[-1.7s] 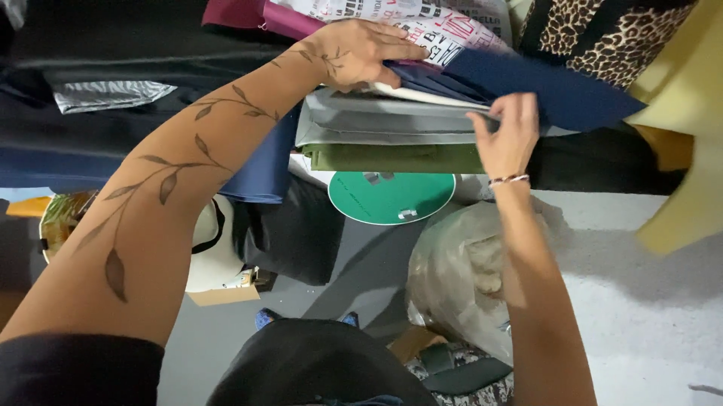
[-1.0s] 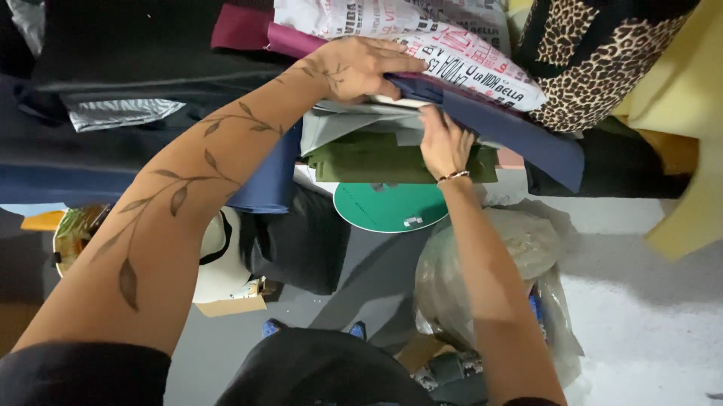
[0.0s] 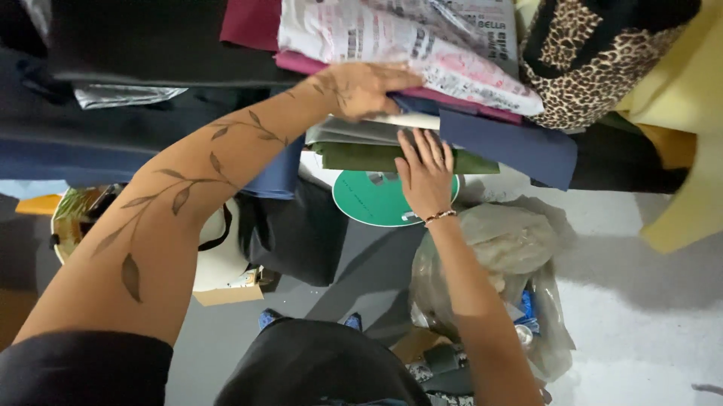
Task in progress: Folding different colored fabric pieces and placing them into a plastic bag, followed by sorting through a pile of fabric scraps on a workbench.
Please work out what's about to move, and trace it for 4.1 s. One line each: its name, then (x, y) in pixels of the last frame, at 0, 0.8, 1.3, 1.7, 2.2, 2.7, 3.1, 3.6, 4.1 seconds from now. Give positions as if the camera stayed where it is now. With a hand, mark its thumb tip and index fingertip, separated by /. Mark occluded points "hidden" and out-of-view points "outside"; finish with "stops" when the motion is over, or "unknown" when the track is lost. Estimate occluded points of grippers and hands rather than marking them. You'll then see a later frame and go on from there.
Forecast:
folded gray and olive fabric bundle: hidden (157, 185) (126, 159) (84, 132) (98, 141) (86, 122) (92, 130) (105, 139) (101, 145)
large folded navy fabric stack: (102, 164) (102, 164) (51, 109) (76, 76) (119, 92) (128, 98) (116, 98) (117, 110) (110, 113)
white printed plastic bag: (412, 43) (378, 44) stops
small navy fabric pieces: (491, 135) (435, 151) stops
left hand: (371, 114)/(407, 106) (164, 224)/(169, 218) (120, 190)/(111, 152) (94, 101)/(86, 91) (99, 115)/(101, 107) (91, 132)/(96, 99) (92, 130)/(95, 107) (108, 151)/(107, 131) (106, 155)/(105, 138)
right hand: (398, 158)/(400, 134) (251, 161)/(233, 172) (211, 42)/(191, 38) (264, 83)/(224, 80) (170, 170)/(195, 189) (154, 117)/(145, 136) (162, 170)/(158, 173) (132, 186)/(142, 183) (212, 180)/(215, 184)

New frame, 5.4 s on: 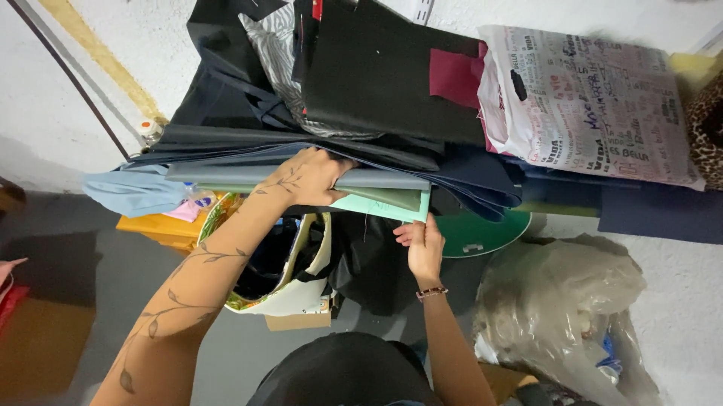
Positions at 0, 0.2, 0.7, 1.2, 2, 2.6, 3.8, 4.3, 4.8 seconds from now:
folded gray and olive fabric bundle: (328, 180) (328, 180) (332, 181) (326, 188) (332, 186) (324, 188) (321, 186) (315, 191) (307, 195)
large folded navy fabric stack: (322, 151) (322, 151) (327, 154) (317, 160) (318, 158) (309, 159) (317, 165) (316, 168) (322, 172)
left hand: (346, 195)/(336, 180) (346, 196)/(338, 180) (346, 196)/(337, 183) (338, 200)/(337, 180) (337, 201)/(342, 179) (338, 201)/(331, 188) (340, 206)/(329, 191) (338, 209)/(332, 190) (342, 212)/(339, 194)
right hand: (420, 222)/(415, 214) (419, 222)/(408, 223) (418, 221)/(403, 227) (419, 218)/(398, 227) (421, 214)/(410, 223) (422, 215)/(402, 230) (423, 216)/(404, 234) (370, 202)/(361, 200) (371, 197)/(363, 198)

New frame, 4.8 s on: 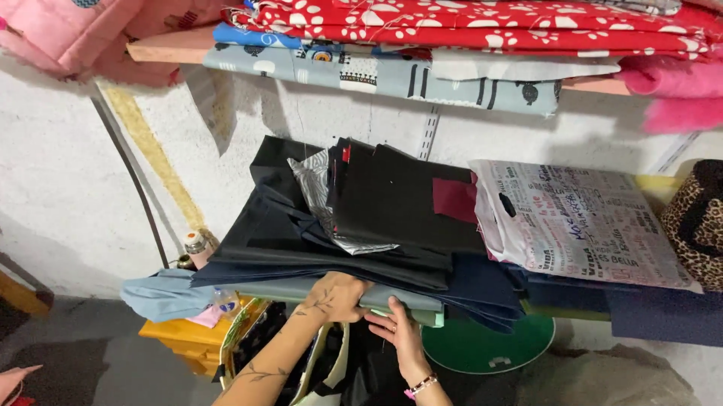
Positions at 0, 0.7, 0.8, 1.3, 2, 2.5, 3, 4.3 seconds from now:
folded gray and olive fabric bundle: (333, 295) (340, 296) (340, 298) (332, 288) (335, 348) outside outside hidden
large folded navy fabric stack: (345, 275) (345, 274) (345, 275) (357, 232) (358, 231) (357, 286) (357, 286) hidden
left hand: (364, 312)/(361, 295) (369, 319)/(365, 290) (370, 298)/(352, 280) (382, 230)/(374, 229) (390, 232)/(372, 229) outside/(319, 386) outside unknown
right hand: (391, 297)/(383, 299) (373, 309)/(375, 290) (375, 307)/(379, 294) (374, 319)/(389, 299) outside/(393, 405) outside outside outside

